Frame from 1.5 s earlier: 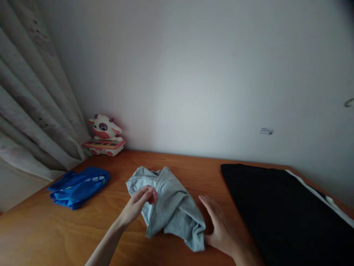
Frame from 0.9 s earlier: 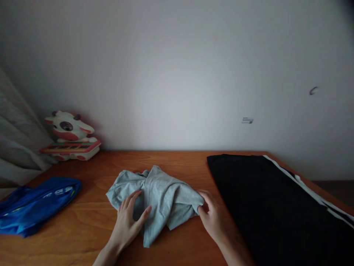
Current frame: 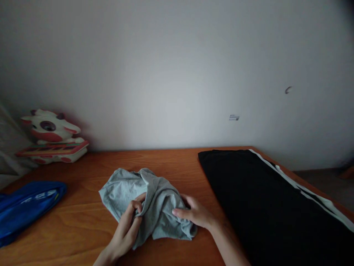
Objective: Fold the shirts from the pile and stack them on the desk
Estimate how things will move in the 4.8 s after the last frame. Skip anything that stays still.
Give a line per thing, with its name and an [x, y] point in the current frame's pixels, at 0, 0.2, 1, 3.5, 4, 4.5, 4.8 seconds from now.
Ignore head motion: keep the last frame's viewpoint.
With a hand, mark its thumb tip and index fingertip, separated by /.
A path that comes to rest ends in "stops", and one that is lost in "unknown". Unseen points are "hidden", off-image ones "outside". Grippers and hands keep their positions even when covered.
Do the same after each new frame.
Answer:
grey T-shirt: [150, 205] [147, 203] [150, 201] [161, 184] [164, 184] [158, 186] [161, 197]
right hand: [174, 211]/[171, 199] [172, 203]/[169, 194] [183, 190]/[179, 189] [201, 180]/[197, 177] [204, 180]/[204, 173] [186, 191]/[185, 182] [190, 188]/[182, 201]

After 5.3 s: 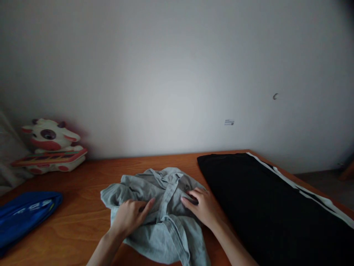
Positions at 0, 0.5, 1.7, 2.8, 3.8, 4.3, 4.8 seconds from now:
grey T-shirt: [158, 211] [161, 214] [150, 208] [159, 210] [152, 208] [155, 211] [155, 216]
left hand: [154, 203]/[145, 218] [160, 216]/[163, 201] [175, 225]/[173, 198] [170, 235]/[172, 238] [153, 210]/[150, 208] [137, 194]/[136, 199] [135, 193]/[132, 197]
right hand: [184, 197]/[187, 196] [187, 198]/[185, 197] [193, 191]/[196, 189] [184, 207]/[186, 209] [188, 201]/[193, 183] [201, 186]/[206, 197] [196, 191]/[195, 195]

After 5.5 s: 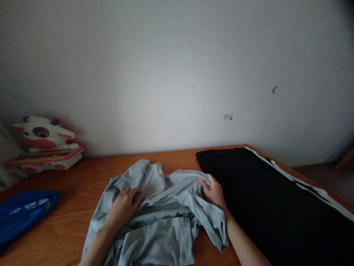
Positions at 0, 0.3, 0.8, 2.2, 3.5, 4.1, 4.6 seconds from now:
grey T-shirt: [157, 213] [156, 212] [154, 214] [142, 212] [147, 200] [150, 197] [149, 196]
left hand: [141, 195]/[141, 194] [134, 193]/[129, 186] [126, 193]/[126, 183] [140, 202]/[135, 187] [142, 179]/[140, 176] [149, 185]/[141, 175] [145, 199]/[145, 196]
right hand: [202, 178]/[201, 179] [206, 178]/[206, 179] [203, 174]/[202, 179] [194, 178]/[192, 180] [177, 179]/[179, 171] [177, 177]/[181, 168] [176, 188]/[176, 183]

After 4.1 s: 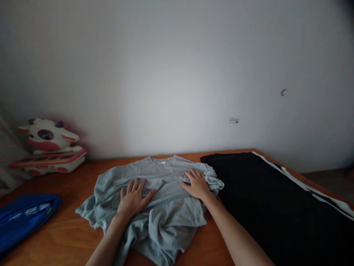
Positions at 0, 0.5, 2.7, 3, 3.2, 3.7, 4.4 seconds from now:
grey T-shirt: [153, 205] [153, 204] [155, 220] [155, 226] [154, 215] stops
left hand: [152, 191]/[144, 180] [148, 207]/[149, 204] outside/[124, 238] [118, 245]/[126, 223] [142, 216]/[144, 200] [153, 199]/[150, 187] [171, 205]/[168, 189]
right hand: [182, 183]/[185, 173] [181, 196]/[181, 190] outside/[215, 249] [223, 260]/[216, 246] [192, 217]/[189, 200] [185, 196]/[184, 188] [195, 190]/[189, 182]

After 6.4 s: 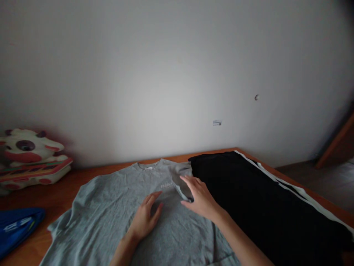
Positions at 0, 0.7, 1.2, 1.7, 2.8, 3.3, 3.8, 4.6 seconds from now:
grey T-shirt: [136, 215] [139, 216] [141, 213] [140, 210] [143, 202] [150, 198] [146, 201] [141, 208]
left hand: [160, 205]/[163, 194] [185, 198]/[184, 204] [192, 197]/[189, 196] [192, 200]/[190, 205] [187, 166]/[183, 163] unknown
right hand: [184, 197]/[182, 177] [194, 194]/[190, 192] [198, 199]/[191, 193] [199, 197]/[193, 196] [200, 201]/[193, 198] [201, 198]/[197, 196] [202, 197]/[198, 196] [200, 202]/[195, 196]

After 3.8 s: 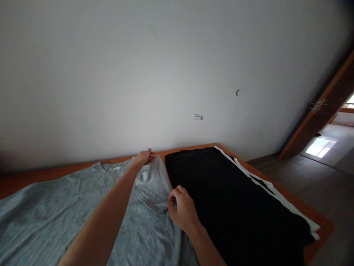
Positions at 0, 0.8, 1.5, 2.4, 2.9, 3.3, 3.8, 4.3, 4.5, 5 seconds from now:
grey T-shirt: [100, 215] [92, 225] [104, 214] [94, 226] [89, 230] [86, 226] [83, 227] [76, 229] stops
left hand: [157, 156]/[154, 155] [132, 183]/[129, 182] [159, 160]/[156, 158] [131, 180]/[133, 175] [125, 194]/[129, 191] [119, 189]/[121, 185] [158, 221]/[162, 212] [158, 235]/[162, 205] [159, 241]/[164, 207] [162, 252]/[167, 212]
right hand: [174, 203]/[169, 201] [171, 208]/[165, 202] [170, 211]/[163, 208] [157, 224]/[158, 205] [163, 207]/[159, 203] [155, 208]/[160, 212] [177, 209]/[164, 199] [167, 197]/[163, 196] [154, 193]/[151, 184] [143, 175]/[152, 164]

